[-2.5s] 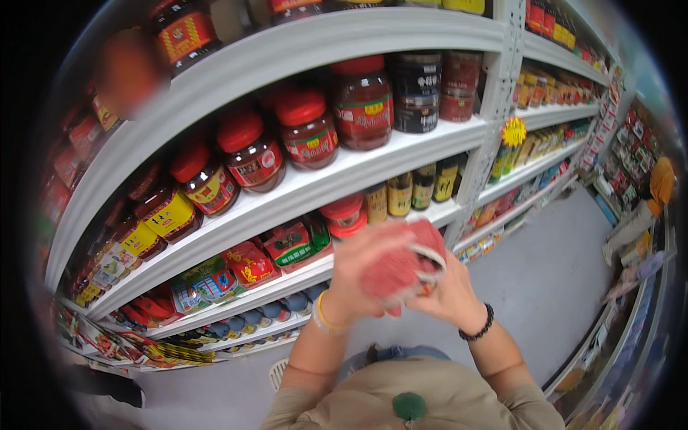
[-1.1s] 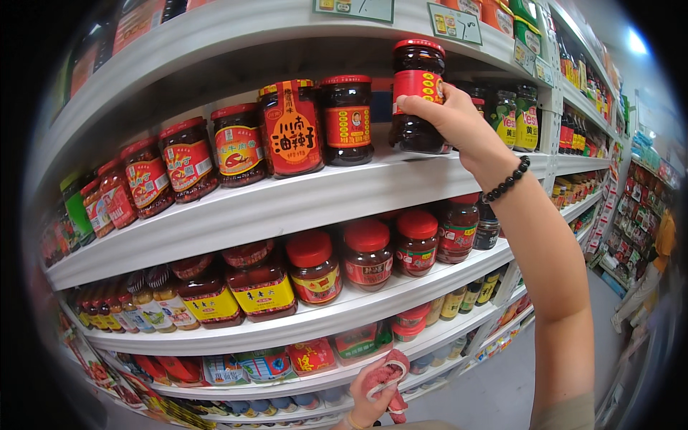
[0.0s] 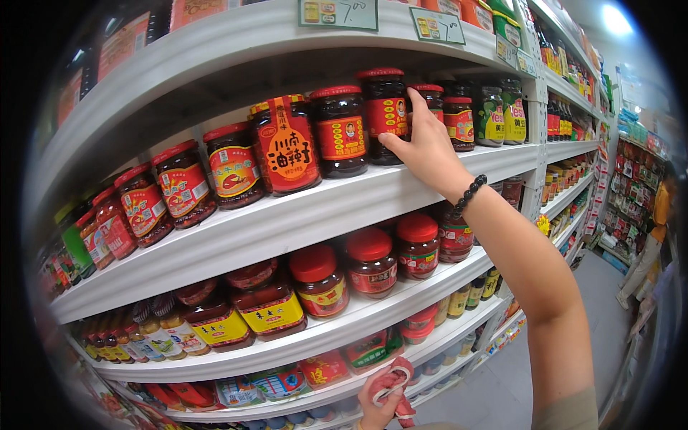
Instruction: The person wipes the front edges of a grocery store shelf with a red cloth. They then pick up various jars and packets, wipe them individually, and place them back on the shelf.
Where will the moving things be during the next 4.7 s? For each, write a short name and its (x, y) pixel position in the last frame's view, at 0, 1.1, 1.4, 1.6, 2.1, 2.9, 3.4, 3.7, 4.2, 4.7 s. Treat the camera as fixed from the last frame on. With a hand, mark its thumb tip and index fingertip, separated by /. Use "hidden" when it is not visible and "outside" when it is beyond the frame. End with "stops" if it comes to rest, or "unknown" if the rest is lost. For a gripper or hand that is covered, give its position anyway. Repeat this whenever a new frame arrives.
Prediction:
red cloth with white trim: (393, 387) (377, 397) (383, 394) (376, 388) (370, 380) (365, 415) (359, 413) (357, 408) (361, 402) (367, 403)
shorter dark sauce jar with red lid and label: (341, 132) (340, 132) (347, 124) (416, 112) (413, 369) (415, 225) (347, 117) (344, 128) (340, 130) (338, 129)
left hand: (396, 388)/(383, 370) (380, 397)/(371, 383) (385, 395)/(378, 384) (378, 391)/(373, 382) (360, 359)/(378, 345) (383, 419)/(357, 389) (368, 415)/(348, 390) (362, 407)/(344, 386) (366, 401)/(352, 381) (368, 401)/(359, 383)
right hand: (381, 138)/(411, 92) (329, 143)/(366, 91) (331, 139)/(364, 84) (375, 147)/(412, 89) (394, 402)/(398, 352) (395, 274)/(397, 182) (330, 132)/(361, 99) (325, 136)/(357, 108) (336, 153)/(366, 97) (339, 150)/(364, 100)

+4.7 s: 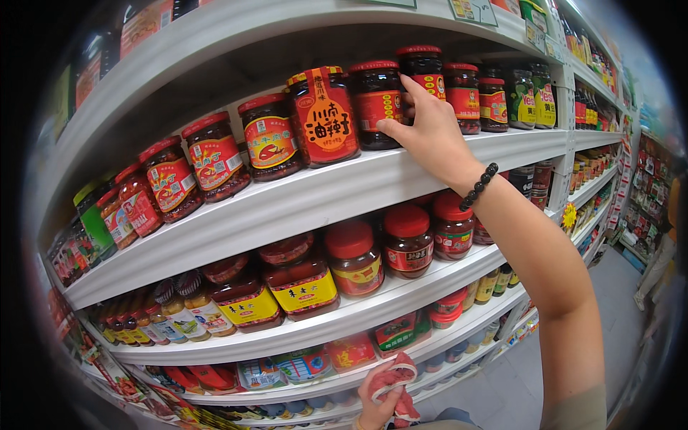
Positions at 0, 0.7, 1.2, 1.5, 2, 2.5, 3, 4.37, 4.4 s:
red cloth with white trim: (396, 387) (402, 397) (394, 391) (392, 387) (392, 386) (375, 369) (404, 383) (379, 388) (377, 387)
chili oil jar with orange label and yellow checked lid: (325, 116) (325, 116) (330, 116) (332, 114) (327, 113) (439, 358) (438, 371) (430, 358) (431, 354)
left hand: (397, 385)/(388, 366) (413, 391)/(404, 369) (400, 390)/(387, 368) (397, 386)/(385, 366) (398, 385)/(383, 363) (338, 351)/(379, 320) (413, 375)/(405, 362) (401, 401)/(391, 352) (398, 400)/(389, 352)
right hand: (380, 124)/(403, 77) (359, 371)/(334, 384) (308, 73)/(328, 38) (296, 79)/(338, 67) (283, 95)/(328, 39) (410, 407)/(441, 318) (418, 396)/(444, 345) (423, 393)/(412, 325) (423, 392)/(409, 322)

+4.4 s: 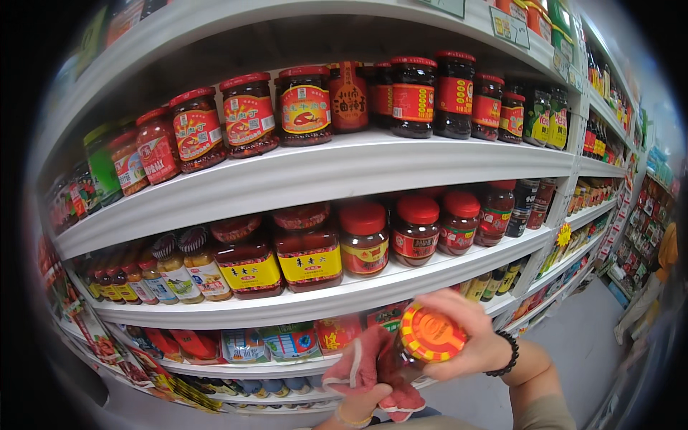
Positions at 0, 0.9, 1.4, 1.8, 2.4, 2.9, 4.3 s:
red cloth with white trim: (368, 369) (403, 390) (392, 378) (386, 373) (386, 371) (390, 379) (381, 371)
chili oil jar with orange label and yellow checked lid: (426, 339) (381, 336) (355, 339) (348, 337) (348, 336) (354, 339) (409, 125)
left hand: (389, 383)/(381, 336) (401, 383)/(358, 320) (362, 373)/(327, 341) (360, 368)/(335, 337) (352, 370)/(323, 343) (357, 375)/(328, 347) (355, 355)/(331, 302)
right hand: (420, 372)/(415, 300) (379, 371)/(359, 302) (374, 122)/(363, 116) (353, 117)/(342, 115) (355, 121)/(339, 113) (356, 117)/(341, 110) (435, 158)/(397, 53)

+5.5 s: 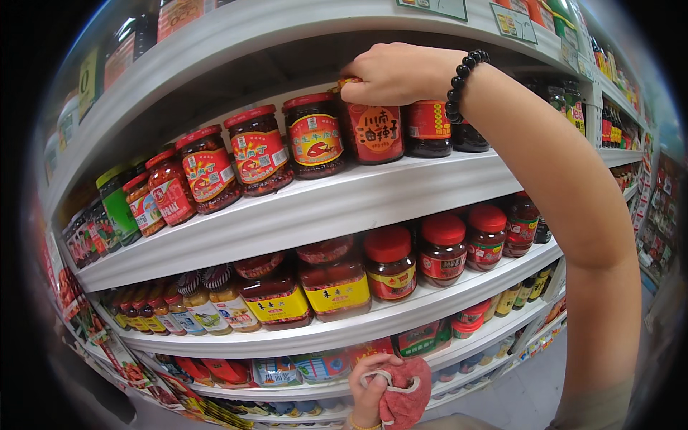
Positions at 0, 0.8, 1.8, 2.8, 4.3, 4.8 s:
red cloth with white trim: (402, 390) (405, 393) (519, 383) (521, 395) (516, 402) (514, 393)
red-lidded sauce jar with yellow oval label: (315, 135) (315, 135) (315, 135) (304, 141) (501, 400) (475, 399)
left hand: (378, 377)/(382, 357) (381, 379)/(385, 361) (463, 331)/(451, 307) (323, 131)/(295, 102) (519, 418)/(514, 372) (498, 418)/(485, 377)
right hand: (351, 87)/(359, 80) (346, 96)/(335, 65) (520, 390)/(524, 369) (517, 400)/(524, 380) (510, 395)/(485, 396) (501, 407)/(505, 379)

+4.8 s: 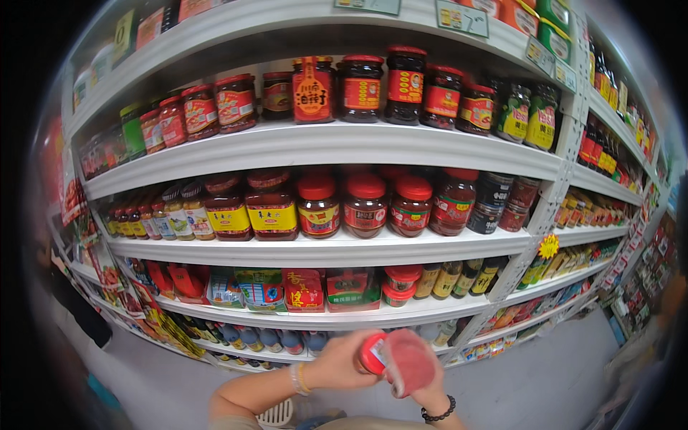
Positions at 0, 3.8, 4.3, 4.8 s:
red cloth with white trim: (409, 362) hidden hidden (392, 365)
red-lidded sauce jar with yellow oval label: (373, 355) (273, 97) stops
left hand: (382, 378)/(381, 331) (296, 80)/(284, 79) (277, 63)/(260, 60) (248, 93)/(228, 77)

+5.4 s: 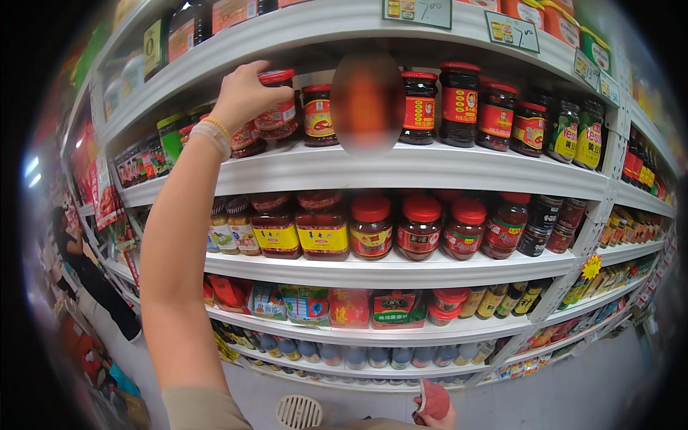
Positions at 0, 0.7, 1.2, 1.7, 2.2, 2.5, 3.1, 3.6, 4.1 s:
red cloth with white trim: (432, 401) (443, 375) (466, 390) hidden hidden hidden hidden (454, 391) (450, 395)
red-lidded sauce jar with red label and barcode: (275, 105) (271, 135) (268, 170) (269, 117) (281, 122) (280, 121) (285, 129) stops
left hand: (286, 92)/(264, 61) (426, 394)/(459, 360) (296, 187)/(275, 123) (289, 100)/(266, 77) (299, 108)/(274, 91) (303, 95)/(276, 84) (339, 97)/(313, 91) (342, 109)/(326, 87) (325, 95)/(317, 70)
right hand: (419, 413)/(429, 395) (444, 376)/(462, 354) (469, 389)/(480, 376) unknown

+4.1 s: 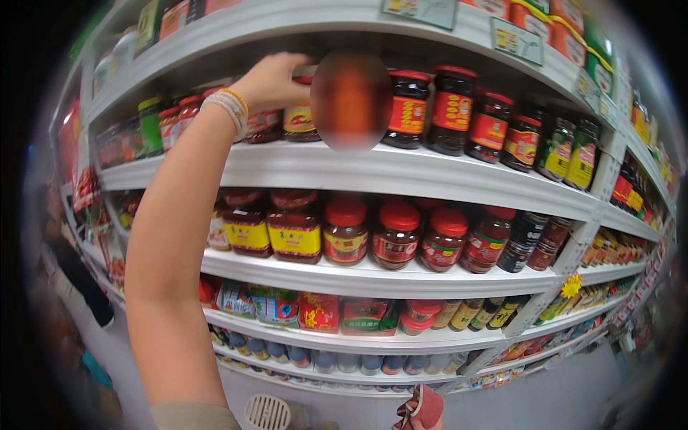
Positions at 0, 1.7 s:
red cloth with white trim: (421, 407) (373, 390)
left hand: (313, 89)/(309, 62) (285, 335)/(291, 350)
right hand: (413, 414)/(428, 398) (366, 390)/(378, 376)

